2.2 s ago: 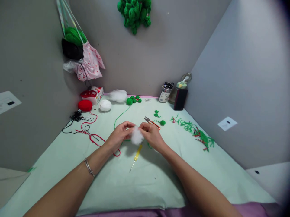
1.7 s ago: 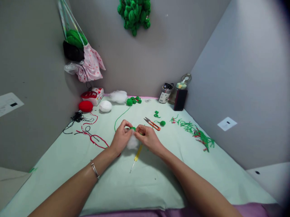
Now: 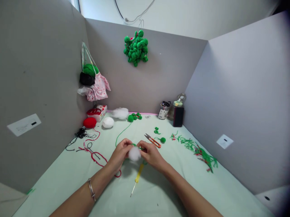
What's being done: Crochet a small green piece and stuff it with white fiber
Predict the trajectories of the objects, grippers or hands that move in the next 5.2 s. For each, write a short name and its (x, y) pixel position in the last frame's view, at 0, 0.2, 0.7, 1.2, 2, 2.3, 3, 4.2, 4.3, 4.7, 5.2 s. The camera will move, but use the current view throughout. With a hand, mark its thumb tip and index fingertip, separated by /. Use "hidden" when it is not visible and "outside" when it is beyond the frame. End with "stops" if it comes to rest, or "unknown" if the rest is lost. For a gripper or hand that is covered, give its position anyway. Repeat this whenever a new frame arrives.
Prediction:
small green crochet piece: (135, 145) hidden hidden hidden hidden hidden hidden (133, 141) (132, 141) (128, 138) (133, 143)
white fiber tuft: (135, 154) (140, 142) (133, 147) (135, 149) (132, 147) (136, 144) (136, 147) (135, 151) (135, 151) (131, 147) (137, 151)
left hand: (134, 141)/(134, 144) (138, 144)/(136, 144) (136, 142)/(137, 142) (135, 142)/(135, 140) (134, 143)/(133, 139) (135, 142)/(133, 139) (137, 142)/(136, 145) (134, 144)/(129, 144) (133, 145)/(129, 144) (129, 142)/(125, 142) (135, 147)/(130, 146)
right hand: (138, 152)/(139, 152) (138, 146)/(143, 150) (137, 151)/(140, 155) (138, 152)/(139, 152) (133, 151)/(136, 156) (134, 145)/(136, 153) (139, 152)/(142, 152) (143, 139)/(146, 146) (144, 137)/(146, 143) (142, 139)/(139, 149) (138, 144)/(140, 145)

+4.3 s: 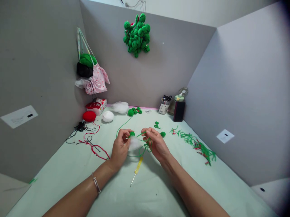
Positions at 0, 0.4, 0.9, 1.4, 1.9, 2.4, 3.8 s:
left hand: (133, 138)/(129, 138) (129, 135)/(125, 135) (135, 140)/(130, 139) (138, 139)/(133, 138) (137, 138)/(131, 138) (140, 139)/(132, 139) (138, 136)/(134, 140)
right hand: (145, 131)/(146, 137) (143, 132)/(139, 142) (139, 137)/(140, 138) (138, 141)/(142, 145) (138, 145)/(140, 147) (139, 140)/(142, 144) (138, 141)/(143, 145)

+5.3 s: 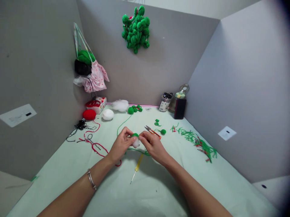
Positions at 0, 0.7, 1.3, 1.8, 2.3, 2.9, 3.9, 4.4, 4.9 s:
left hand: (139, 136)/(132, 136) (138, 135)/(133, 138) (135, 134)/(133, 137) (137, 135)/(132, 136) (137, 138)/(132, 135) (135, 133)/(134, 133) (136, 136)/(137, 135) (135, 135)/(135, 134) (133, 133)/(134, 131)
right hand: (138, 138)/(140, 144) (139, 139)/(141, 145) (134, 145)/(137, 149) (135, 139)/(136, 146) (135, 137)/(140, 144) (134, 141)/(135, 147) (137, 138)/(139, 145) (135, 141)/(140, 147) (132, 143)/(135, 149)

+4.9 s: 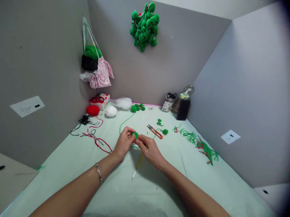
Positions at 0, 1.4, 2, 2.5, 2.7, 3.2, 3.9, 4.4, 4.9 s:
small green crochet piece: (135, 135) (129, 127) (136, 131) stops
yellow crochet hook: (138, 166) (149, 152) (154, 149) (155, 148) (157, 148) (157, 148) (163, 144) (157, 148) (158, 148)
left hand: (137, 131)/(137, 129) (134, 127)/(132, 124) (140, 134)/(140, 128) (139, 133)/(140, 128) (140, 133)/(140, 129) (140, 133)/(140, 130) stops
right hand: (136, 140)/(138, 146) (140, 137)/(138, 143) (141, 137)/(138, 142) (141, 136)/(140, 140) (142, 136)/(140, 140) (142, 137)/(140, 142) (150, 131)/(147, 136) (142, 136)/(140, 142) (142, 135)/(141, 141)

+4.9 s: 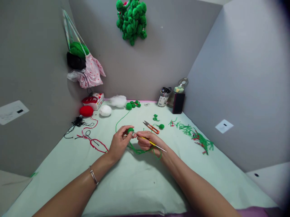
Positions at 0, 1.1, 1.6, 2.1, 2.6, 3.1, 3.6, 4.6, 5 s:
small green crochet piece: (130, 131) (129, 128) (118, 123) (124, 123) (130, 128) (132, 131) (132, 134) (118, 149) (118, 149)
yellow crochet hook: (152, 143) (148, 147) (149, 151) (155, 132) (148, 135) stops
left hand: (134, 132)/(134, 128) (128, 131)/(132, 126) (122, 123)/(121, 120) (123, 123)/(124, 120) (130, 127)/(131, 126) (133, 130)/(134, 128) (134, 131)/(134, 128) (117, 101)/(116, 98) (119, 102)/(119, 99)
right hand: (135, 132)/(135, 138) (132, 136)/(128, 144) (133, 140)/(128, 144) (150, 119)/(150, 119) (136, 129)/(136, 136) (133, 134)/(136, 139) (131, 141)/(134, 146) (144, 130)/(140, 129) (126, 104)/(122, 99)

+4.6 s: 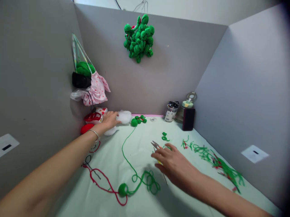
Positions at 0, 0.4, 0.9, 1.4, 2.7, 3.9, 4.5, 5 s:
small green crochet piece: (123, 190) (123, 190) (123, 190) (123, 190) (141, 163) (129, 185) (141, 159) (143, 161)
large white fiber clump: (124, 118) (125, 118) (121, 117) hidden (128, 124) stops
white fiber tuft: hidden hidden hidden (110, 106) (133, 175) (139, 178) (144, 184) (133, 164)
left hand: (122, 120)/(121, 116) (124, 120)/(124, 116) (124, 117)/(124, 113) (108, 104)/(110, 104) (146, 177)/(144, 171) (140, 163)/(144, 165) (153, 180)/(152, 178) (135, 161)/(136, 156)
right hand: (157, 163)/(152, 162) (132, 125)/(128, 119) (121, 119)/(122, 115) unknown

